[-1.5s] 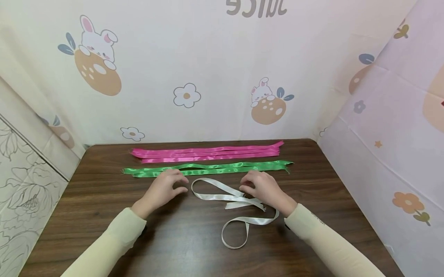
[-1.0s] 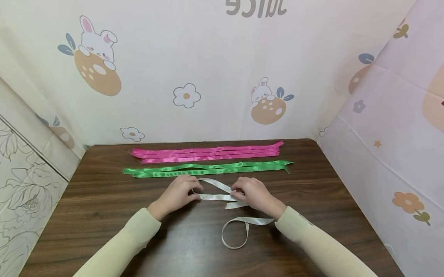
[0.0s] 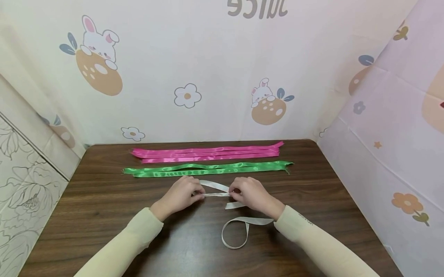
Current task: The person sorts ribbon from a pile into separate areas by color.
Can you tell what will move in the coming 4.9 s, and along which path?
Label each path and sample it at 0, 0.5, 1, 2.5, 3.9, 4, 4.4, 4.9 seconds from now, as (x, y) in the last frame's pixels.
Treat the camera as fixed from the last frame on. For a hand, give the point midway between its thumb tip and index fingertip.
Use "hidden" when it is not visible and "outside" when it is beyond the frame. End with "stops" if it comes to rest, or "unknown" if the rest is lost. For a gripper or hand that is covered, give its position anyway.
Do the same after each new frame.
white satin ribbon: (211, 195) (212, 190) (213, 184) (211, 181) (211, 185) stops
left hand: (211, 197) (207, 191) (197, 188) (160, 186) (160, 188) (160, 188) (156, 188) (159, 185)
right hand: (237, 195) (245, 188) (255, 182) (271, 178) (272, 182) (273, 182) (278, 182) (283, 180)

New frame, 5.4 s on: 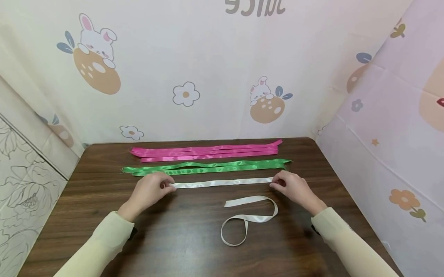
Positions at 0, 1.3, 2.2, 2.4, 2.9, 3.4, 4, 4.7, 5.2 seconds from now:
white satin ribbon: (254, 219) (242, 217) (235, 216) (229, 214) (224, 207) (221, 199) (219, 193) stops
left hand: (180, 188) (231, 222) (211, 219) (205, 214) (195, 207) (183, 202) (165, 198) (151, 197) (150, 196)
right hand: (279, 186) (243, 220) (250, 216) (252, 215) (259, 208) (269, 199) (283, 191) (292, 185) (293, 186)

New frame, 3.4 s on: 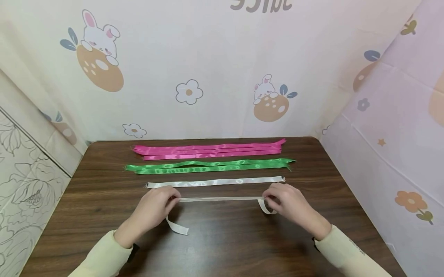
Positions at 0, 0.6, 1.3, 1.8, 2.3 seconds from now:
white satin ribbon: (223, 199) (221, 192) (218, 190) stops
left hand: (185, 201) (167, 197) (154, 195) stops
right hand: (273, 199) (286, 191) (296, 186) stops

